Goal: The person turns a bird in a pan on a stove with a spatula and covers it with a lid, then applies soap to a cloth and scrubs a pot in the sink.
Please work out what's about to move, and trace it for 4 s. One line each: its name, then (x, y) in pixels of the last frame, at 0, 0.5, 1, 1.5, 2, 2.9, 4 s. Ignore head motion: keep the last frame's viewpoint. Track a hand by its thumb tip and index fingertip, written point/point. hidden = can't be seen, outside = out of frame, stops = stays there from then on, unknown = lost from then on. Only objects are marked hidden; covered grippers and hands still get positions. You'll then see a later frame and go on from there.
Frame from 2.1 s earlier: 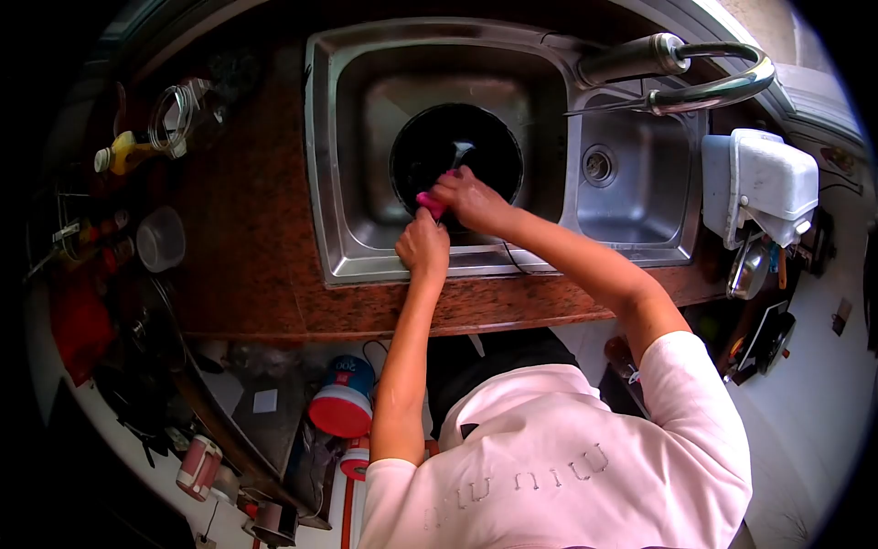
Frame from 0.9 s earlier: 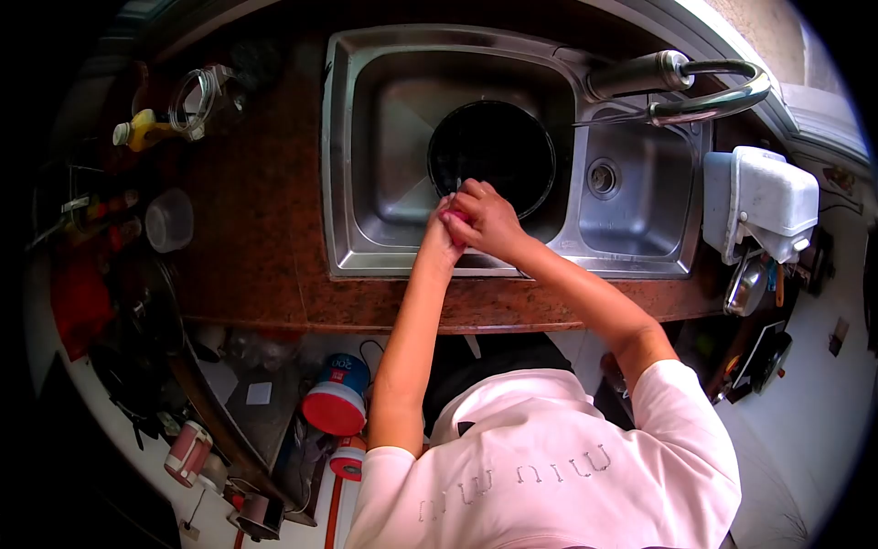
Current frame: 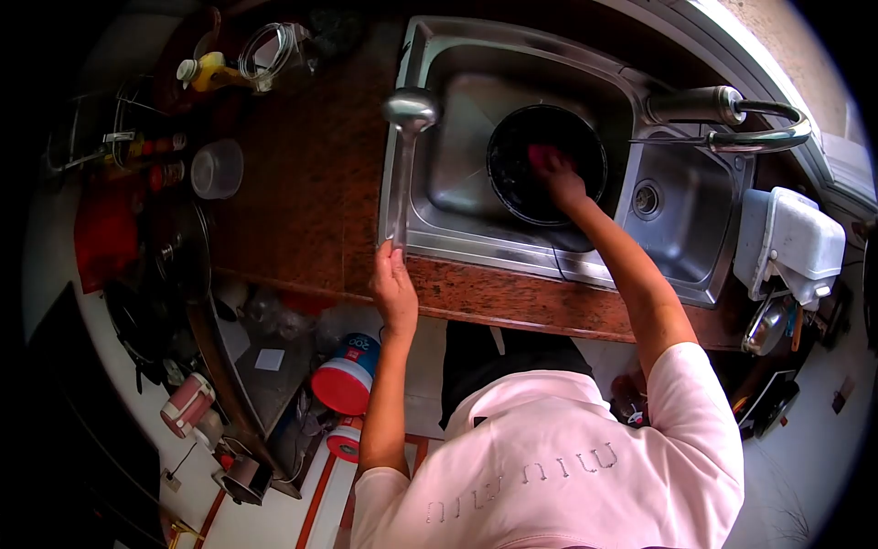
metal ladle: (403, 162) (322, 195) stops
yellow pot with black interior: (546, 165) (546, 165) (546, 165) (523, 169) (532, 174) (543, 177) (532, 162)
pink cloth: (542, 158) (543, 151) (542, 154) (499, 216) (554, 190) (551, 193) (519, 110)
left hand: (397, 254)/(392, 242) (341, 244)/(334, 238) (496, 182)/(478, 173) (473, 169)/(463, 157) (489, 168)/(488, 145) (494, 170)/(494, 145) (483, 167)/(480, 174)
right hand: (549, 183)/(535, 167) (544, 180)/(538, 153) (548, 165)/(545, 151) (487, 198)/(487, 195) (535, 203)/(531, 185) (545, 193)/(537, 182) (508, 135)/(511, 118)

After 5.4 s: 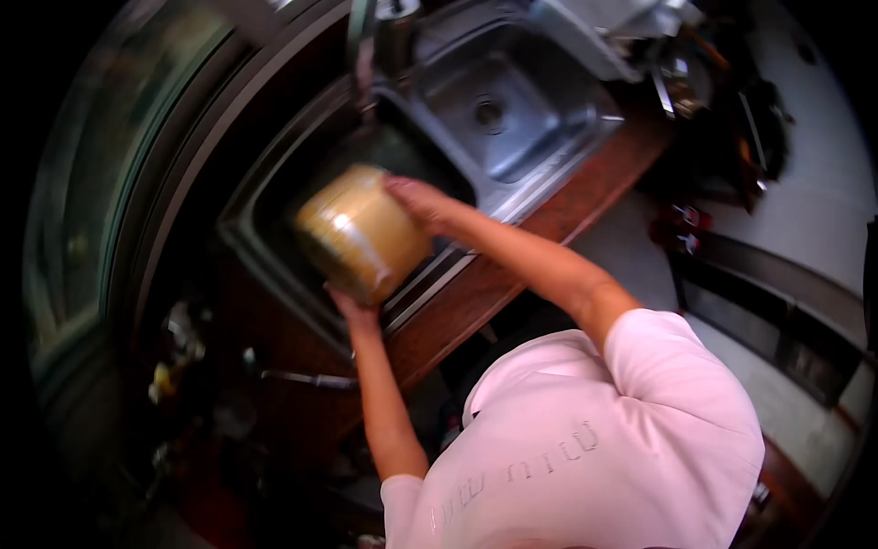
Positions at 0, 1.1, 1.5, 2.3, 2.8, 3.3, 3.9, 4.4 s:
yellow pot with black interior: (364, 233) (347, 226) (369, 241) (351, 249) (370, 230) (385, 246) (370, 140) (350, 189)
pink cloth: (398, 185) (329, 227) (328, 190) (373, 175) (358, 262) (398, 166) hidden hidden
left hand: (323, 281)/(340, 258) (320, 254)/(338, 239) (335, 264)/(359, 262) (303, 299)/(318, 268) (348, 266)/(362, 258) (350, 279)/(368, 269) (321, 167)/(336, 148) (310, 237)/(312, 211)
right hand: (382, 187)/(371, 193) (348, 259)/(331, 242) (316, 198)/(317, 180) (351, 149)/(349, 156) (342, 263)/(346, 247) (374, 154)/(377, 157) (456, 142)/(443, 161) (426, 132)/(421, 132)

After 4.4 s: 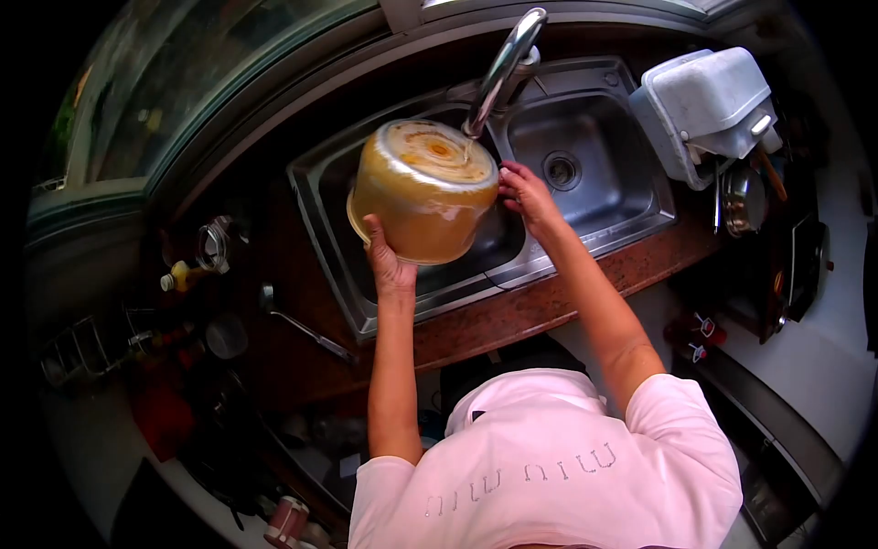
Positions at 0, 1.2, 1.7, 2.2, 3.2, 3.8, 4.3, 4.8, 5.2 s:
yellow pot with black interior: (424, 191) (454, 210) (427, 215) (440, 212) (444, 211) (449, 232) (430, 218) (431, 196) (445, 216)
left hand: (376, 216)/(384, 194) (409, 180)/(381, 164) (394, 229)/(382, 192) (437, 236)/(417, 210) (420, 234)/(415, 238) (421, 243)/(415, 252) (425, 244)/(418, 255) (426, 253)/(390, 246) (423, 266)/(382, 234)
right hand: (504, 169)/(500, 166) (505, 220)/(500, 217) (472, 161)/(466, 168) (398, 195)/(398, 195) (467, 200)/(457, 184) (475, 207)/(463, 200) (407, 185)/(400, 183) (434, 267)/(423, 252) (488, 250)/(476, 240)

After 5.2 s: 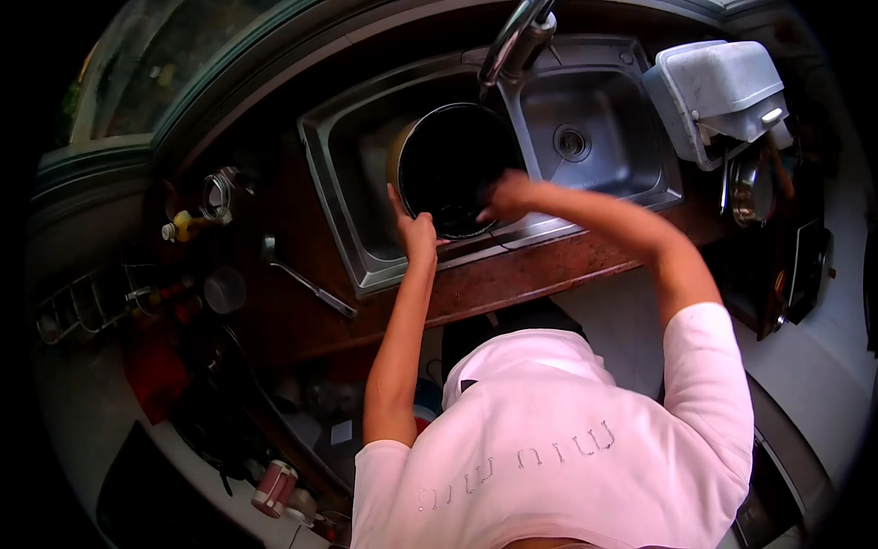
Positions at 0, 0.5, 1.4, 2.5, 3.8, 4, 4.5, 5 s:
yellow pot with black interior: (454, 170) (467, 173) (443, 178) (435, 163) (454, 154) (445, 178) (458, 121) (466, 178)
left hand: (429, 218)/(389, 185) (427, 214)/(397, 176) (409, 228)/(387, 200) (357, 199)/(359, 191) (495, 157)/(473, 164) (517, 191)/(505, 183) (498, 180)/(496, 165) (465, 89)/(458, 108)
right hand: (494, 209)/(483, 200) (424, 208)/(416, 204) (460, 202)/(466, 197) (457, 193)/(460, 179) (530, 115)/(523, 111) (443, 131)/(446, 144) (499, 125)/(489, 130) (500, 188)/(507, 195)

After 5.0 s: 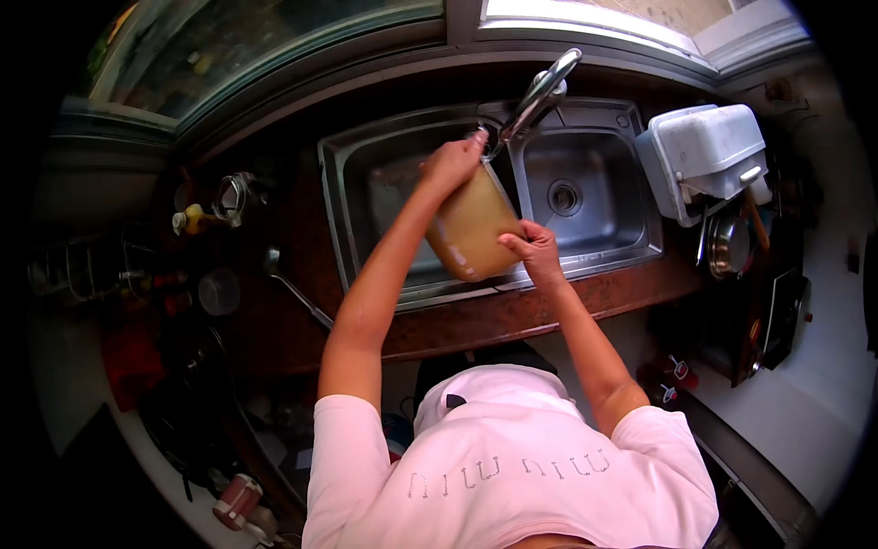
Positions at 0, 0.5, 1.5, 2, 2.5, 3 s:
yellow pot with black interior: (472, 220) (464, 217) (456, 201) (470, 220) (472, 196) (440, 195)
left hand: (481, 140)/(471, 156) (427, 197)/(430, 173) (434, 210)/(399, 187) (447, 243)/(431, 202) (446, 291)/(447, 274) (437, 307)/(441, 295)
right hand: (502, 232)/(507, 239) (485, 244)/(492, 249) (452, 265)/(444, 248) (425, 185)/(430, 194) (471, 263)/(476, 261) (445, 246)/(441, 243)

